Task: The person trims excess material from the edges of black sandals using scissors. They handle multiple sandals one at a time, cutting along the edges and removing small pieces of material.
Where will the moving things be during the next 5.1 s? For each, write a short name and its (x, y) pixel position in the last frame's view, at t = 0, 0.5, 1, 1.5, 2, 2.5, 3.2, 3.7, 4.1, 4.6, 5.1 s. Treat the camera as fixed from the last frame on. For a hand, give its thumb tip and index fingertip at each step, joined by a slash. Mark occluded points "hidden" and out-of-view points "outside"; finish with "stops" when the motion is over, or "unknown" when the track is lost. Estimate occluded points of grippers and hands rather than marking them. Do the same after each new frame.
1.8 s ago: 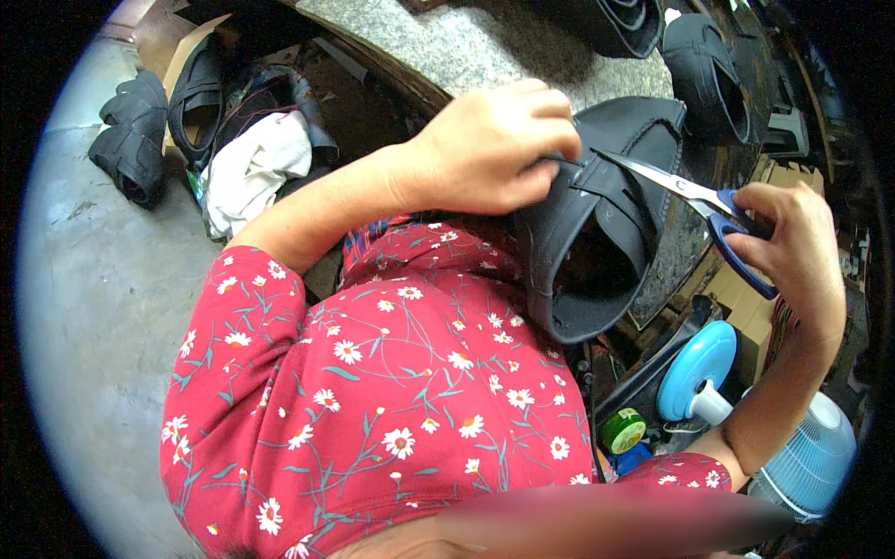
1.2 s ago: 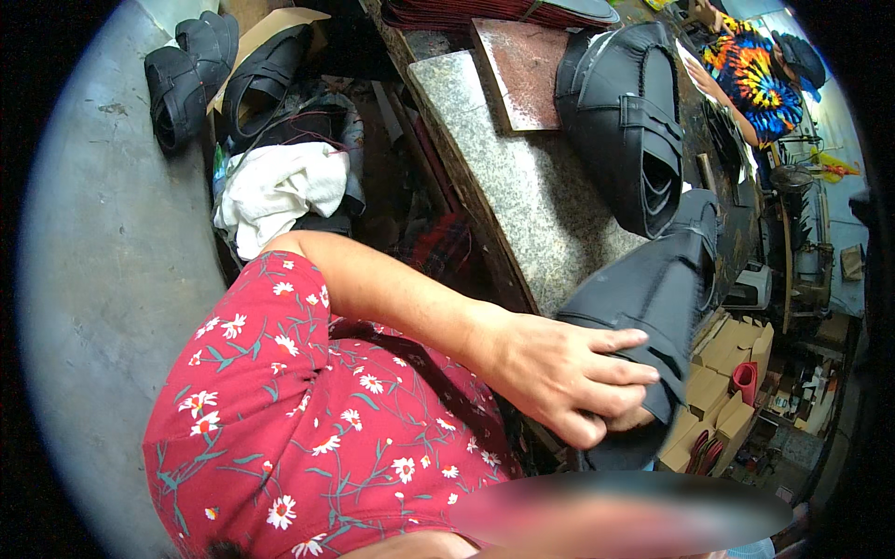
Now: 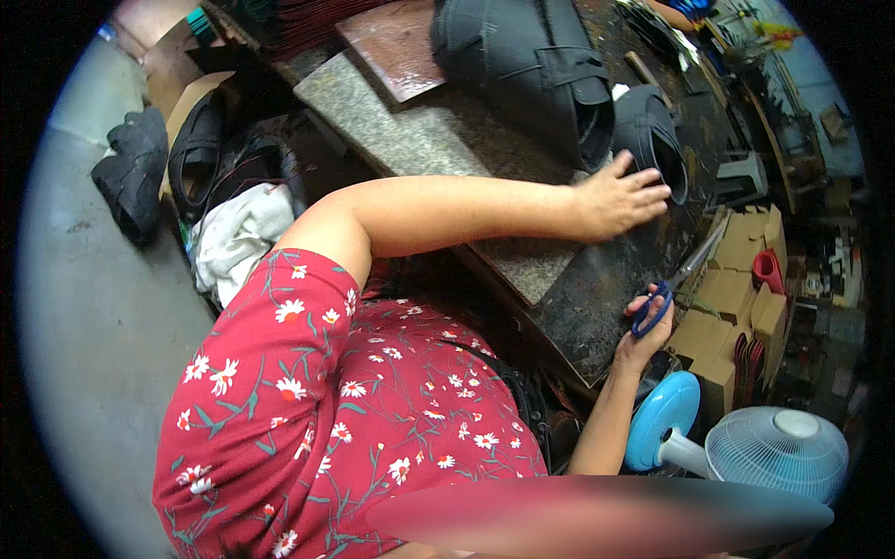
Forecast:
blue-handled scissors: (671, 284) (677, 289) (653, 288) (647, 290) (668, 281) (684, 262) (668, 266) (644, 268) (702, 276) (628, 355) (609, 345)
black leather shoe upper: (650, 136) (663, 192) (563, 269) (558, 274) (564, 272) (562, 271) (567, 273) (571, 271) (591, 286) (555, 260) (558, 264)
left hand: (630, 223)/(661, 207) (645, 268)/(654, 267) (535, 368)/(556, 355) (522, 239)/(549, 223) (551, 240)/(552, 230) (551, 236)/(551, 226) (541, 249)/(550, 226) (541, 223)/(539, 216) (558, 325)/(607, 266) (514, 348)/(559, 275) (516, 343)/(569, 276)
right hand: (661, 294)/(653, 285) (673, 297)/(659, 285) (642, 301)/(645, 288) (675, 333)/(685, 294) (710, 320)/(712, 266) (723, 296)/(720, 241) (719, 301)/(717, 241) (707, 296)/(706, 251) (705, 310)/(717, 288) (618, 378)/(630, 364) (614, 372)/(625, 361)

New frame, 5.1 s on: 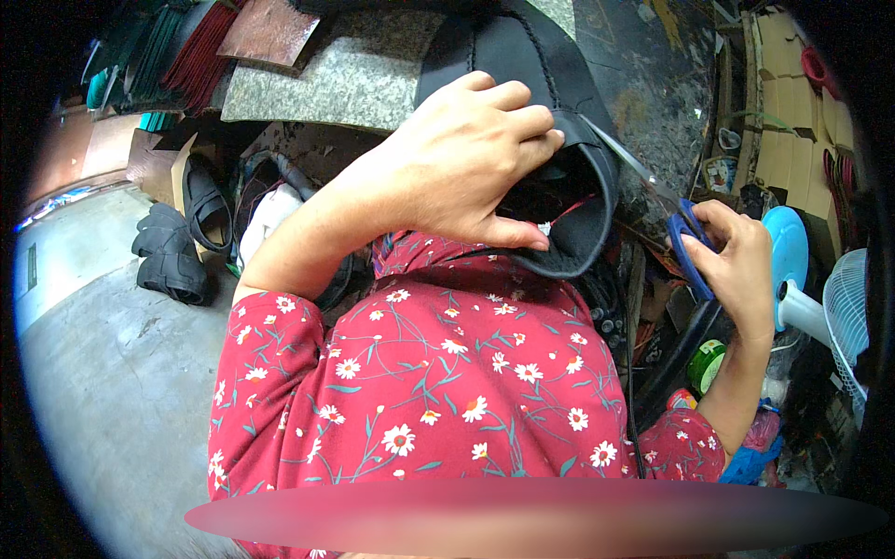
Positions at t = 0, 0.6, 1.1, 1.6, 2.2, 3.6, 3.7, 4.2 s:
blue-handled scissors: (667, 204) (680, 189) (668, 198) (670, 204) (689, 223) (845, 224) (766, 205) (677, 221)
black leather shoe upper: (538, 126) (543, 128) (521, 158) (523, 146) (516, 172) (651, 79) (560, 108) (562, 153)
left hand: (531, 240)/(564, 134) (537, 232)/(566, 138) (567, 101)/(561, 90) (581, 63)/(588, 54) (574, 118)/(571, 111) (633, 194)/(582, 41) (576, 70)/(529, 18) (563, 116)/(576, 77)
right hand: (683, 239)/(695, 221) (698, 216)/(699, 206) (678, 225)/(684, 212) (679, 233)/(685, 224) (694, 254)/(698, 240) (825, 241)/(825, 193) (752, 209)/(756, 176) (688, 250)/(700, 227)

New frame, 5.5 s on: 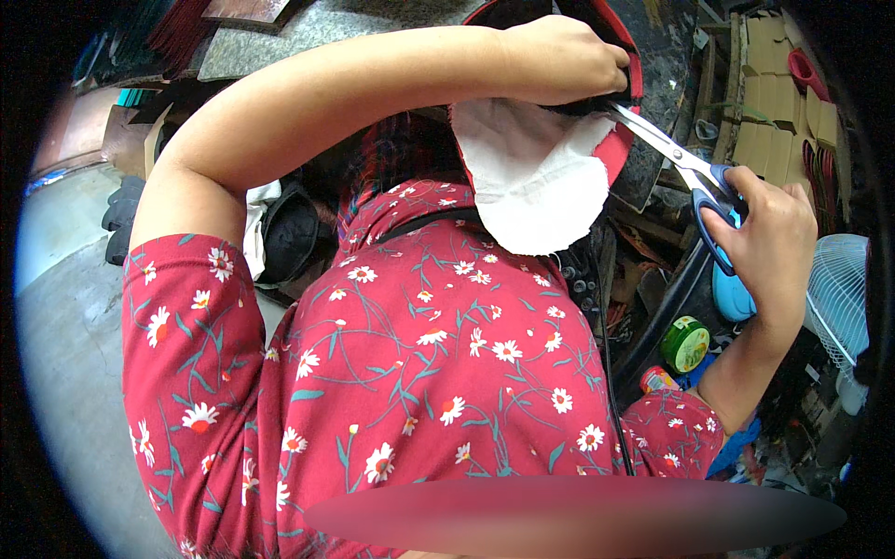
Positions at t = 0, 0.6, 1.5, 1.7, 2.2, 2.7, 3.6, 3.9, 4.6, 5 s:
blue-handled scissors: (685, 165) (670, 166) (691, 44) (664, 102) (617, 106) (579, 107) (574, 128) (622, 155) (768, 226) (724, 102)
black leather shoe upper: (548, 123) (541, 125) (602, 70) (602, 75) (587, 57) (589, 54) (589, 58) (598, 51) outside (574, 16)
left hand: (591, 84)/(602, 79) (586, 96)/(592, 86) (534, 58)/(530, 54) (536, 61)/(531, 57) (529, 35)/(521, 24) (532, 29)/(521, 20) (540, 24)/(525, 12) (538, 43)/outside unknown
right hand: (711, 208)/(733, 187) (694, 206)/(717, 187) (709, 99)/(727, 70) (691, 156)/(709, 136) (657, 175)/(680, 150) (607, 178)/(650, 161) (605, 185)/(646, 174) (635, 202)/(667, 204) (742, 231)/(749, 226) (720, 131)/(728, 142)

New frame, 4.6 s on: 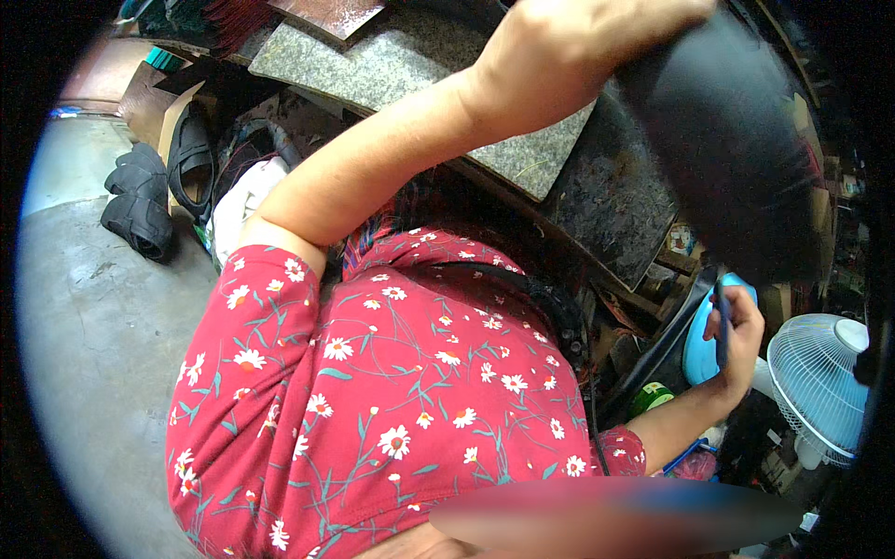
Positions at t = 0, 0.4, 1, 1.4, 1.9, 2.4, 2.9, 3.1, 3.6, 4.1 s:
blue-handled scissors: (722, 307) (707, 204) (663, 166) (663, 166) (663, 166) (663, 166) hidden hidden hidden hidden
black leather shoe upper: hidden outside outside outside outside outside outside (613, 11) (608, 39) (611, 45)
black leather shoe upper: (720, 140) (607, 128) (607, 128) (726, 80) (736, 27) (688, 28) stops
stack of black shoe uppers: hidden outside outside outside outside outside outside outside (524, 9) (523, 5)
left hand: (618, 57)/(676, 19) (509, 134)/(538, 105) (491, 44)/(468, 1) (493, 34)/(470, 1) (495, 40)/(471, 3) (480, 36)/outside (497, 40)/outside (490, 29)/(457, 4) (522, 34)/(549, 34) (530, 39)/(551, 30)
right hand: (705, 306)/(713, 302) (701, 219)/(707, 228) (646, 249)/(664, 228) (689, 169)/(706, 143) (707, 85)/(733, 77) (549, 56)/(591, 4) (592, 75)/(617, 43) (622, 133)/(638, 99) (617, 186)/(626, 152) (620, 188)/(639, 142)

